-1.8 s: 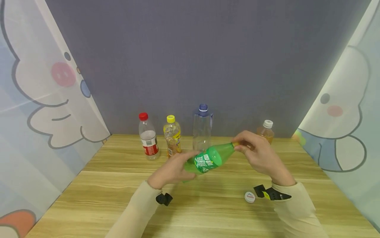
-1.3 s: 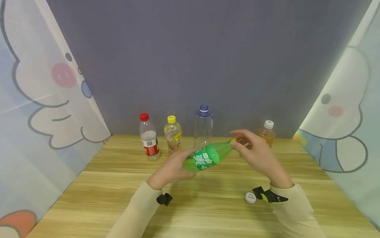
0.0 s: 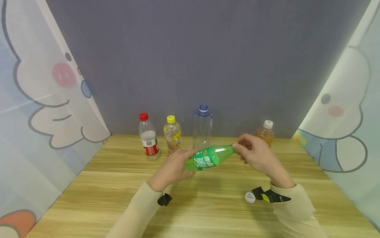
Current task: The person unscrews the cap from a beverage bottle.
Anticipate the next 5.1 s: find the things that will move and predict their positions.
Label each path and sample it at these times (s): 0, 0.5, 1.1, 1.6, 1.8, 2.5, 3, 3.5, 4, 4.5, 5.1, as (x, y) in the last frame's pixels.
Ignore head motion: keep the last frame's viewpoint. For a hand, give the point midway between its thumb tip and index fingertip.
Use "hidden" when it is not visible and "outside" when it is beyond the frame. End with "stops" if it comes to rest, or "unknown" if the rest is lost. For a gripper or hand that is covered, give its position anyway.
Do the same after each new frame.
right hand: (235, 149) (236, 147) (236, 149) (232, 140) (237, 137) (233, 144) (234, 147) (233, 141) (236, 143) (234, 145) (235, 148)

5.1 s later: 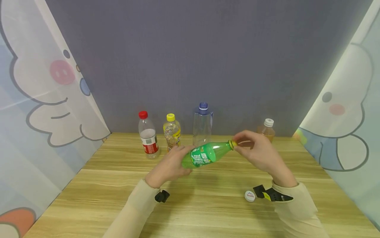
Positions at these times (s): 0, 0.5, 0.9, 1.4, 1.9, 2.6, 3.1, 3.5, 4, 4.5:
green Sprite bottle: (204, 155) (205, 155) (205, 155) (205, 156) (204, 155) (202, 148) (201, 144) stops
yellow bottle cap: (233, 144) (236, 143) (234, 146) (233, 145) (234, 143) (238, 142) (233, 157) (230, 171) (226, 189) (227, 198)
left hand: (193, 161) (193, 162) (194, 162) (193, 162) (193, 162) (193, 158) (193, 157) (195, 157) (198, 156) (200, 155)
right hand: (236, 147) (239, 138) (235, 144) (234, 146) (236, 145) (239, 144) (233, 160) (230, 176) (225, 195) (226, 208)

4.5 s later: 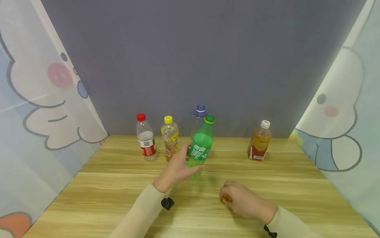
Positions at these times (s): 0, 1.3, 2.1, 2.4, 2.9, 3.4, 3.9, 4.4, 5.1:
green Sprite bottle: (201, 147) (222, 142) (227, 141) (225, 140) (230, 140) (230, 139) (232, 136) stops
left hand: (198, 157) (218, 153) (223, 151) (223, 149) (227, 149) (229, 148) (230, 145) (230, 145) (229, 149)
right hand: (224, 209) (236, 178) (266, 132) (270, 127) (269, 126) (262, 128) (263, 130) (263, 132) (263, 133)

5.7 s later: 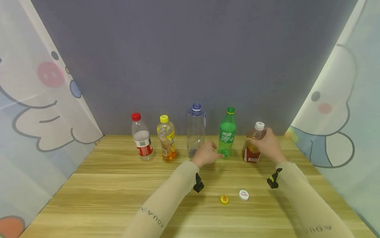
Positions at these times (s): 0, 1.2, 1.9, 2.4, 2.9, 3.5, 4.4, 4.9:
tea bottle with orange and red label: (254, 145) (233, 161) (217, 161) (211, 158) (209, 156) (205, 160) (203, 161) (202, 162)
white bottle cap: (259, 126) (238, 141) (229, 141) (225, 139) (222, 138) (220, 136) (225, 148) (225, 151)
left hand: (221, 154) (215, 165) (214, 166) (210, 165) (208, 164) (208, 165) (201, 168) (201, 168)
right hand: (257, 136) (233, 151) (217, 153) (211, 152) (208, 151) (212, 145) (226, 145) (225, 150)

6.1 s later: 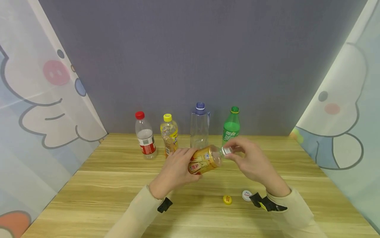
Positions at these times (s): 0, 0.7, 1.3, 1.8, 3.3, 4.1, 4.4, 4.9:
right hand: (226, 155) (228, 142) (225, 151) (225, 153) (225, 152) (226, 144) (226, 149) (226, 153)

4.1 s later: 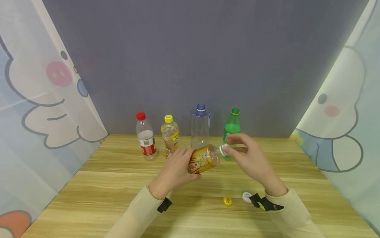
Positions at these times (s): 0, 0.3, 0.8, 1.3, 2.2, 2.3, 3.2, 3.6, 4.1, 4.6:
tea bottle with orange and red label: (202, 161) (202, 161) (202, 161) (201, 160) (200, 155) (199, 155) (199, 153) (199, 154) stops
white bottle cap: (224, 149) (226, 151) (226, 151) (228, 147) (229, 149) (227, 150) (221, 174) (220, 182) (222, 186) (224, 187)
right hand: (226, 145) (226, 149) (226, 154) (228, 151) (230, 152) (228, 153) (221, 179) (220, 188) (222, 193) (221, 188)

